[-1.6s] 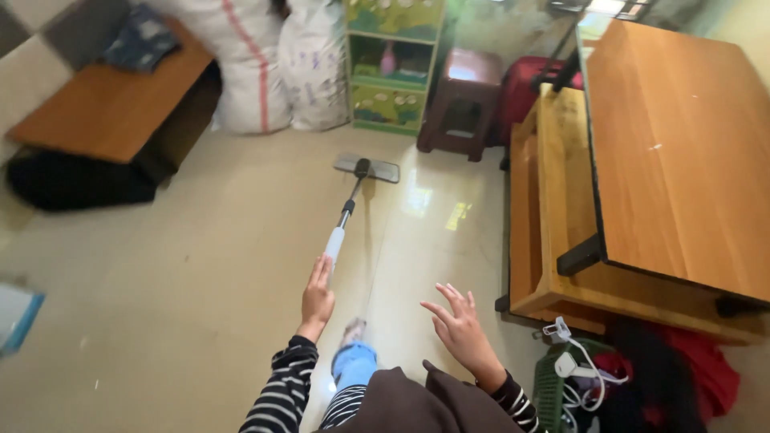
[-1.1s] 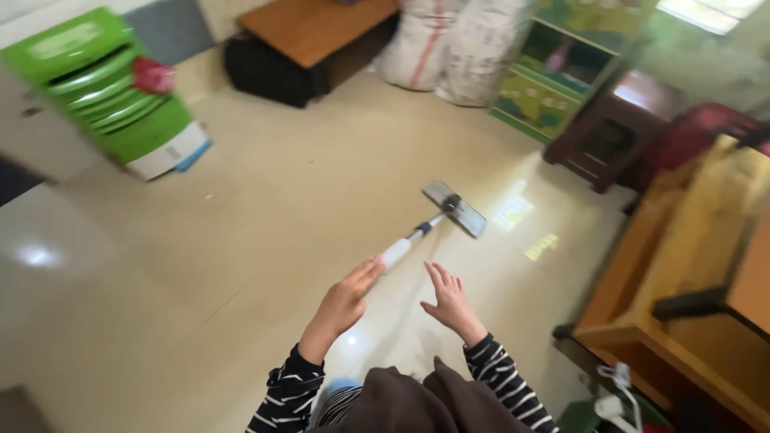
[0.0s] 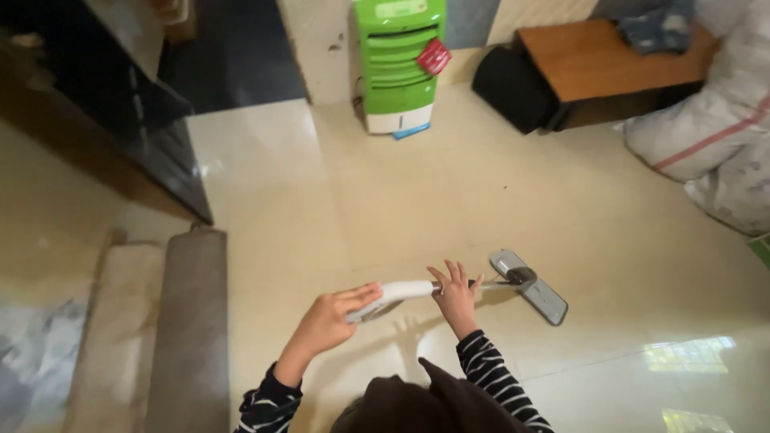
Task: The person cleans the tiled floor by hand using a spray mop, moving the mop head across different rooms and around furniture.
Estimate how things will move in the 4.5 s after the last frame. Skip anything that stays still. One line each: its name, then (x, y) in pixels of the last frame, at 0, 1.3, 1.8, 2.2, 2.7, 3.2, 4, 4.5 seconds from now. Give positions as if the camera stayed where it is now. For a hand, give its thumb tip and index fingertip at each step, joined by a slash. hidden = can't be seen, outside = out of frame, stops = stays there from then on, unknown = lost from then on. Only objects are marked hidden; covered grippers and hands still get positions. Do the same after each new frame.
flat spray mop with white handle: (463, 285) outside outside (766, 186) (696, 218) (549, 219) (432, 176) (512, 115)
left hand: (351, 319)/(384, 291) (734, 201)/outside (717, 177)/(750, 154) (670, 211)/(712, 201) (589, 256)/(632, 236) (456, 221)/(498, 203) (332, 204)/(364, 178) (437, 163)/(463, 142)
right hand: (437, 293)/(433, 269) (749, 332)/outside outside (762, 320)/outside (632, 323)/(653, 302) (510, 234)/(512, 210) (411, 198)/(407, 177) (506, 175)/(525, 151)

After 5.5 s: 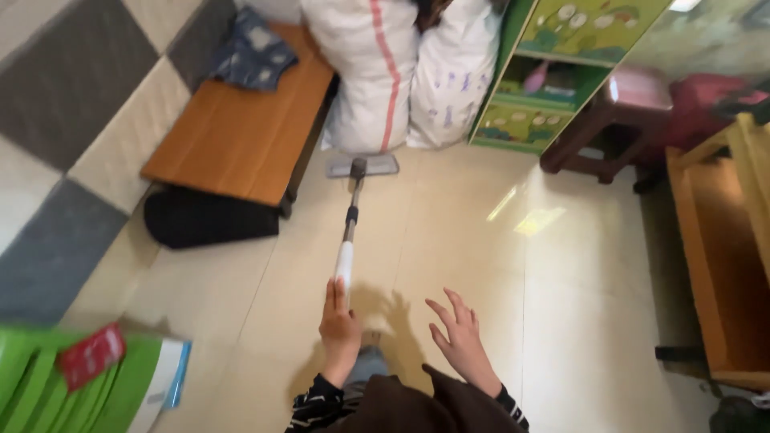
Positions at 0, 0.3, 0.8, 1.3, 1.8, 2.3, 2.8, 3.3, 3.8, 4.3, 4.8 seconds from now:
flat spray mop with white handle: (353, 215) (353, 168) (345, 160) (355, 247) (338, 363) outside outside outside outside (446, 326) (394, 245)
left hand: (347, 310)/(336, 278) (343, 240)/(335, 206) (327, 193)/(328, 153) (340, 334)/(346, 301) outside outside outside outside outside (529, 357)/(488, 338) (475, 265)/(453, 239)
right hand: (432, 327)/(430, 302) (433, 275)/(436, 252) (453, 315)/(456, 287) outside/(479, 395) outside outside outside outside outside/(653, 424) (599, 330)/(582, 305) (538, 222)/(518, 204)

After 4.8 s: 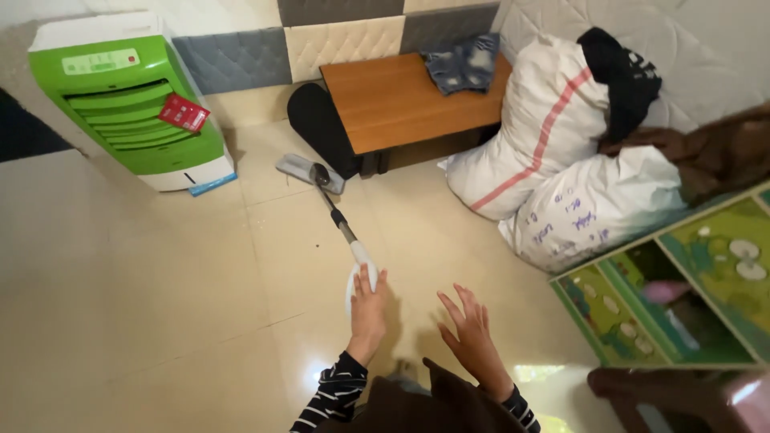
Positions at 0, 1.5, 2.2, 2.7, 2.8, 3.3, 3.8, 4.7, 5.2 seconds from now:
flat spray mop with white handle: (338, 219) (328, 199) (380, 373) outside outside outside (385, 279) (286, 149) (277, 100)
left hand: (372, 304)/(381, 269) (330, 291)/(318, 256) outside outside outside outside (445, 370)/(431, 335) (321, 239)/(300, 207) (305, 178)/(300, 143)
right hand: (440, 329)/(440, 296) (447, 272)/(439, 245) (408, 421)/(384, 397) outside outside outside (494, 329)/(482, 300) (390, 185)/(375, 163) (380, 163)/(367, 141)

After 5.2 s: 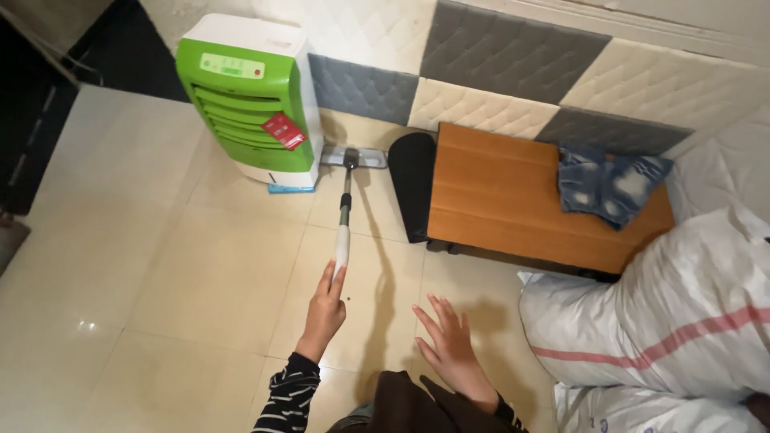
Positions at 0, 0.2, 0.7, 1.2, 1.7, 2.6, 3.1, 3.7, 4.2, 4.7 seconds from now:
flat spray mop with white handle: (345, 202) (349, 204) (357, 289) outside outside outside outside outside outside (211, 307)
left hand: (332, 300)/(343, 264) (335, 298)/(346, 262) (339, 402)/(357, 365) outside outside outside outside outside outside (280, 407)/(276, 374)
right hand: (418, 339)/(415, 306) (425, 345)/(425, 312) outside/(447, 415) outside outside outside outside outside outside (291, 382)/(297, 347)

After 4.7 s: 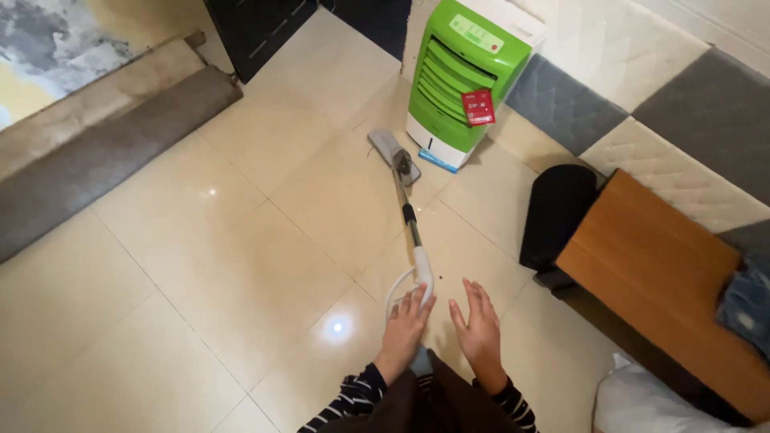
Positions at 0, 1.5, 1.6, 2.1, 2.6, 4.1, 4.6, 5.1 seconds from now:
flat spray mop with white handle: (409, 214) (361, 40) (365, 43) (349, 90) (350, 163) (635, 425) (591, 376) (475, 287)
left hand: (417, 320)/(431, 293) (337, 99)/(351, 77) (339, 104)/(355, 79) (296, 164)/(312, 134) (312, 270)/(320, 228) outside outside (553, 366)/(533, 344)
right hand: (452, 303)/(467, 281) (374, 140)/(394, 131) (373, 141)/(393, 130) (403, 170)/(414, 149) (406, 213)/(403, 188) (652, 398)/(631, 384) (646, 405)/(628, 387) (561, 336)/(543, 318)

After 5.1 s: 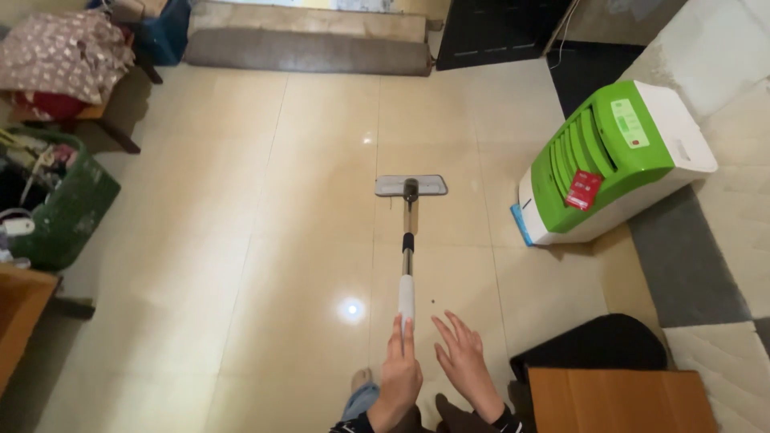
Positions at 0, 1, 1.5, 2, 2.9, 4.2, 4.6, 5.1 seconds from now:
flat spray mop with white handle: (408, 243) (457, 91) (460, 37) outside (465, 86) (433, 384) (412, 345) (405, 221)
left hand: (407, 360)/(405, 320) (449, 158)/(448, 127) (454, 96)/(452, 69) (469, 39)/(467, 13) (452, 154)/(456, 127) outside outside (446, 310)/(428, 273)
right hand: (436, 348)/(436, 319) (526, 177)/(525, 156) (515, 124)/(515, 107) (501, 72)/(500, 56) (546, 188)/(547, 170) (408, 374)/(386, 372) (391, 333)/(374, 313) (430, 265)/(426, 238)

